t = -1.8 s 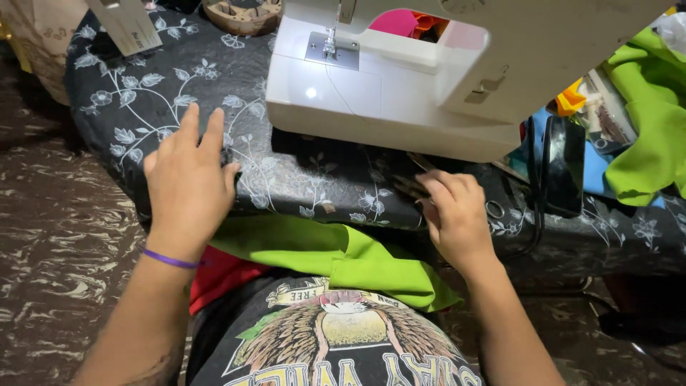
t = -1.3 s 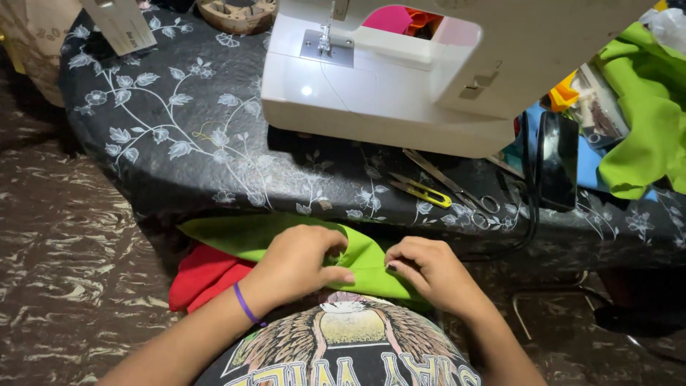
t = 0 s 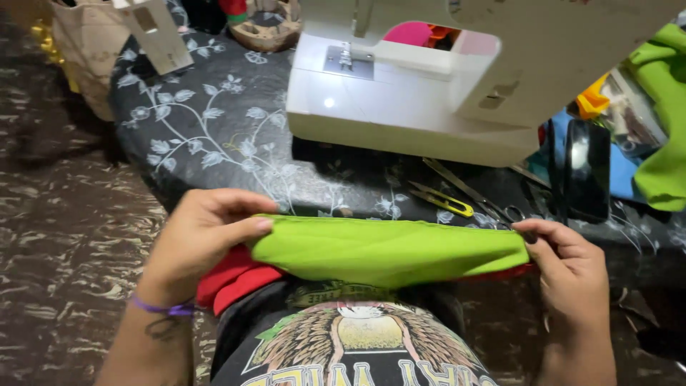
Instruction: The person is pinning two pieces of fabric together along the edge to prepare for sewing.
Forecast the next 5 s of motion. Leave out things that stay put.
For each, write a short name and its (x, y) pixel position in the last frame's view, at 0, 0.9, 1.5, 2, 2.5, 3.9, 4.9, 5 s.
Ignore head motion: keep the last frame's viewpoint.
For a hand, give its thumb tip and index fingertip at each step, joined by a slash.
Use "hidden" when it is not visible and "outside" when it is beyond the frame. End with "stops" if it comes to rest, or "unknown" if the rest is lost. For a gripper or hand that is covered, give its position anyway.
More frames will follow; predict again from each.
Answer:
lime green and red fabric piece: (381, 250) (342, 254) (294, 252) (275, 269) (279, 272) (359, 278) (356, 269) (357, 270)
left hand: (272, 225)/(277, 209) (275, 229)/(276, 221) (164, 214)/(154, 204) (119, 235)/(116, 227) unknown
right hand: (526, 238)/(515, 228) (418, 310)/(406, 269) (451, 272)/(441, 262) (454, 292)/(452, 290) (454, 289)/(449, 282) (480, 303)/(466, 298) (398, 285)/(397, 278) (386, 290)/(391, 274)

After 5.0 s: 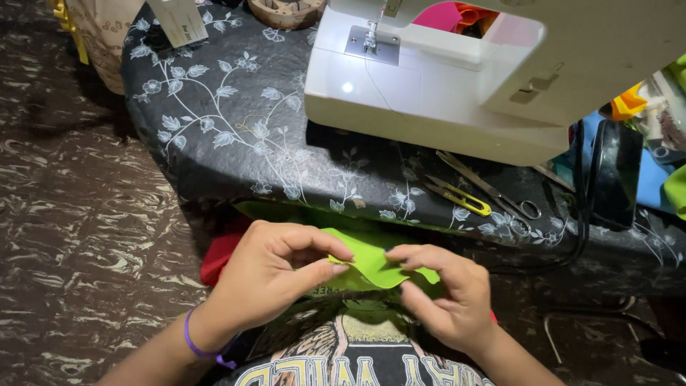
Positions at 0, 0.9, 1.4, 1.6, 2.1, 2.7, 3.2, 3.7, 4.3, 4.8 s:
lime green and red fabric piece: (370, 263) (374, 252) (369, 252) (367, 251) (368, 265) (365, 261) (349, 254) (326, 233) (315, 220) (329, 282)
left hand: (344, 264)/(351, 260) (354, 265)/(367, 237) (347, 249)/(355, 226) (343, 247)/(349, 221) (357, 255)/(363, 234) (358, 258)/(357, 234) (341, 231)/(344, 221) (277, 174)/(271, 157) (197, 146)/(186, 133) unknown
right hand: (399, 285)/(405, 268) (380, 279)/(368, 262) (395, 269)/(387, 257) (398, 266)/(390, 259) (386, 268)/(379, 252) (380, 265)/(377, 266) (384, 256)/(377, 249) (429, 254)/(416, 229) (486, 242)/(483, 238) (534, 166)/(535, 158)

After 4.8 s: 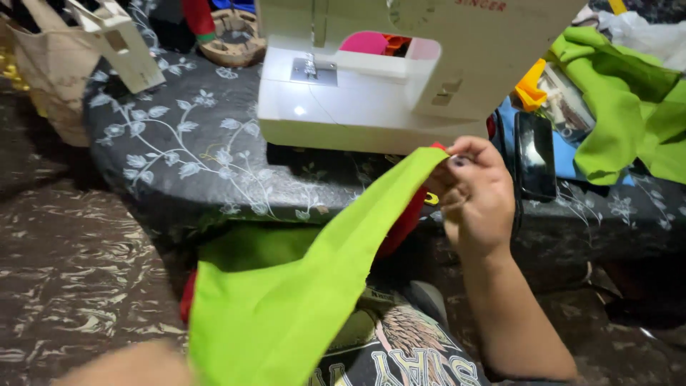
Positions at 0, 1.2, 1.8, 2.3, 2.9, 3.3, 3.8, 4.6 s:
lime green and red fabric piece: (300, 289) (333, 295) (363, 304) (364, 307) (357, 305) (357, 306) (344, 285) (347, 264)
right hand: (453, 161)/(454, 155) (367, 243)/(364, 216) (397, 253)/(382, 232) (390, 250)/(392, 248) (385, 255)/(373, 237) (380, 248)/(366, 235) (360, 202)/(358, 216) (417, 222)/(415, 195)

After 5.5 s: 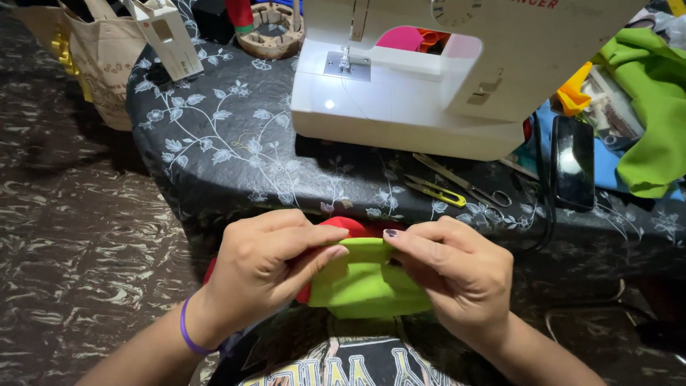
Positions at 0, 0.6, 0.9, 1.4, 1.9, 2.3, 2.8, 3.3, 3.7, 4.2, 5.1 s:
lime green and red fabric piece: (362, 279) (361, 281) (361, 275) (350, 256) (302, 194) (309, 184) (313, 172) (311, 158) (306, 160) (302, 143) (307, 151)
left hand: (339, 251)/(348, 231) (335, 254)/(344, 240) (329, 239)/(330, 229) (314, 205)/(317, 212) (273, 72)/(265, 82) (312, 65)/(306, 73) (338, 70)/(310, 51) (337, 38)/(327, 42) (324, 42)/(321, 55) (312, 50)/(308, 57) (343, 68)/(336, 64)
right hand: (402, 258)/(390, 239) (401, 249)/(390, 241) (395, 236)/(394, 242) (385, 205)/(385, 211) (338, 120)/(337, 132) (346, 113)/(342, 122) (353, 99)/(348, 114) (355, 95)/(350, 107) (350, 97)/(348, 107) (349, 99)/(341, 87) (351, 102)/(351, 110)

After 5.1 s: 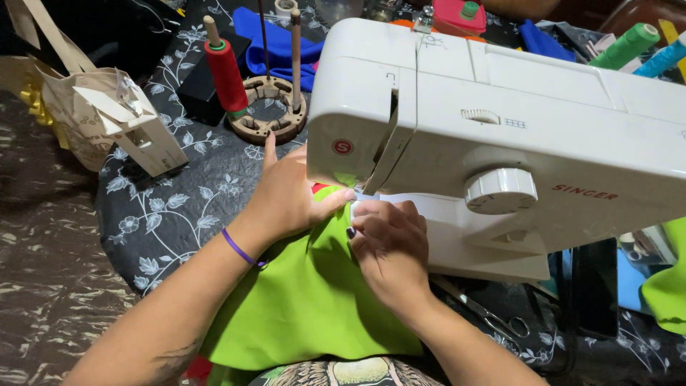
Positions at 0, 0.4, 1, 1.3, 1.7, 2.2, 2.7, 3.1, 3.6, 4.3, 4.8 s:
lime green and red fabric piece: (305, 289) (306, 289) (305, 290) (310, 289) (309, 288) (300, 284) (294, 287) (293, 285) (305, 284) (308, 282) (303, 275)
left hand: (350, 193)/(341, 175) (349, 196)/(342, 172) (346, 196)/(341, 156) (350, 200)/(344, 159) (347, 200)/(345, 167) (350, 196)/(343, 153) (356, 197)/(344, 159) (356, 201)/(344, 158) (352, 205)/(341, 154) (352, 200)/(346, 158) (351, 208)/(339, 146)
right hand: (357, 232)/(357, 236) (353, 232)/(356, 240) (393, 204)/(392, 208) (391, 197)/(397, 205) (385, 193)/(399, 207) (353, 265)/(349, 263) (339, 267)/(329, 262) (338, 269)/(327, 263) (366, 256)/(362, 247) (354, 239)/(350, 238) (352, 244)/(354, 247)

